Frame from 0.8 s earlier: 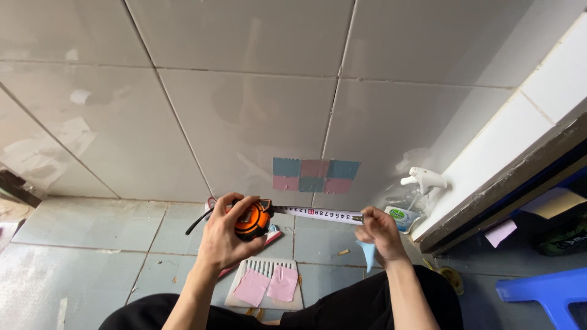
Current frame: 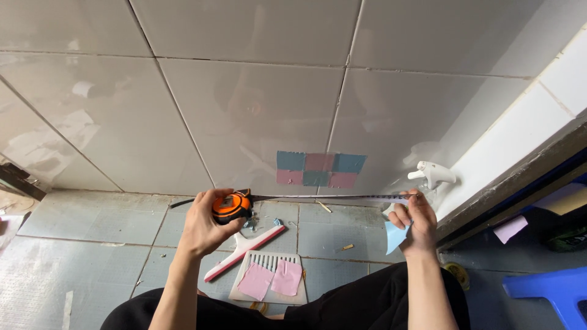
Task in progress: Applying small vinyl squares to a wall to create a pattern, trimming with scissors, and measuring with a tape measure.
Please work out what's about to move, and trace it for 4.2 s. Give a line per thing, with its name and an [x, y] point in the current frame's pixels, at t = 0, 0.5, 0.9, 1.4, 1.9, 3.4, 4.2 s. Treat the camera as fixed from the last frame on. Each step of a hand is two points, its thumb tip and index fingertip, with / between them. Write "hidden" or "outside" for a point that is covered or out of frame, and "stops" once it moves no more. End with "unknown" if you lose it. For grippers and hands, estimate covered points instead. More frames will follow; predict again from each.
orange and black tape measure: [232, 205] [254, 242] [235, 228] [232, 226] [256, 284] [298, 245] [321, 252]
light blue vinyl piece: [395, 237] [406, 232] [400, 230] [401, 229] [403, 230] [330, 282] [339, 293]
left hand: [242, 222]/[231, 192] [259, 256]/[264, 232] [241, 244]/[235, 219] [241, 240]/[237, 214] [256, 299]/[254, 275] [290, 232]/[296, 220] [271, 234]/[276, 229]
right hand: [412, 196]/[411, 195] [431, 194]/[427, 195] [424, 193]/[422, 192] [425, 192]/[424, 191] [430, 194]/[425, 198] [299, 269]/[301, 220] [314, 274]/[315, 239]

